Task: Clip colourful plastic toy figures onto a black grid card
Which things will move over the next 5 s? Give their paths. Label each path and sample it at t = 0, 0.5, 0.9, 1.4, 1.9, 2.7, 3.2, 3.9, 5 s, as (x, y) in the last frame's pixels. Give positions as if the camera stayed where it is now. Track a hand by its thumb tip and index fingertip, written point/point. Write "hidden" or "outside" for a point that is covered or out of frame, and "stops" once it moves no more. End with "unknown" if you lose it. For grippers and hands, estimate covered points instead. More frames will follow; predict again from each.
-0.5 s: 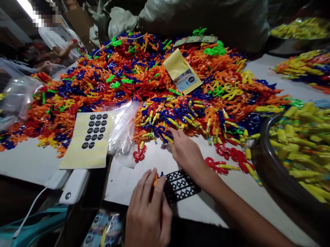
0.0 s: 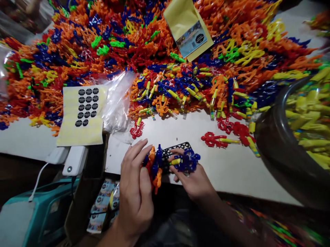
black grid card with clipped figures: (172, 158) (172, 154) (175, 156) (178, 161) (177, 162) (176, 156) (178, 157) (186, 163) (185, 156)
blue toy figure: (187, 161) (175, 170) (164, 163) (163, 163) (161, 164) (163, 164) (162, 157) (165, 163) hidden
red toy figure: (214, 140) (214, 140) (214, 140) (216, 138) (240, 155) (173, 184) (164, 177) (169, 175) hidden
red toy figure: (243, 132) (243, 132) (243, 132) (243, 132) (243, 132) (243, 132) (243, 132) (232, 147) (169, 170)
left hand: (143, 168)/(152, 148) (146, 166)/(156, 149) (147, 165)/(157, 148) (166, 185)/(158, 154) (139, 167)/(148, 145) (154, 168)/(161, 149) (160, 167)/(167, 157) (156, 168)/(164, 150) (158, 173)/(163, 150)
right hand: (170, 165)/(168, 154) (171, 166)/(163, 147) (165, 170)/(164, 146) (233, 146)/(224, 133) (214, 157)/(218, 142) (169, 176)/(163, 156) (165, 177)/(168, 155) (245, 157)/(247, 144) (169, 159)/(160, 149)

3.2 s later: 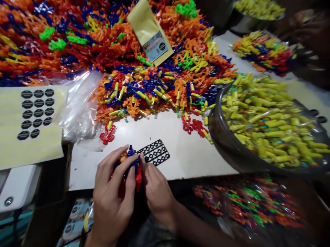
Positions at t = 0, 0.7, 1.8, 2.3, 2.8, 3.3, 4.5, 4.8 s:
black grid card with clipped figures: (151, 154) (154, 159) (156, 153) (147, 159) (150, 161) (148, 159) (149, 155) (150, 156)
red toy figure: (199, 128) (195, 138) (143, 169) (137, 169) (137, 170) (136, 169) (132, 169) (133, 174)
red toy figure: (187, 124) (187, 124) (187, 124) (187, 124) (166, 143) (148, 133) (144, 169) (143, 168)
left hand: (131, 168)/(137, 156) (125, 169)/(131, 149) (129, 174)/(134, 150) (128, 175)/(134, 151) (128, 173)/(134, 150) stops
right hand: (142, 178)/(141, 154) (204, 145)/(204, 135) (143, 159)/(134, 150) (160, 148)/(153, 129) (178, 137)/(173, 128) (160, 136)/(155, 130) (147, 171)/(139, 163) (146, 170)/(137, 159)

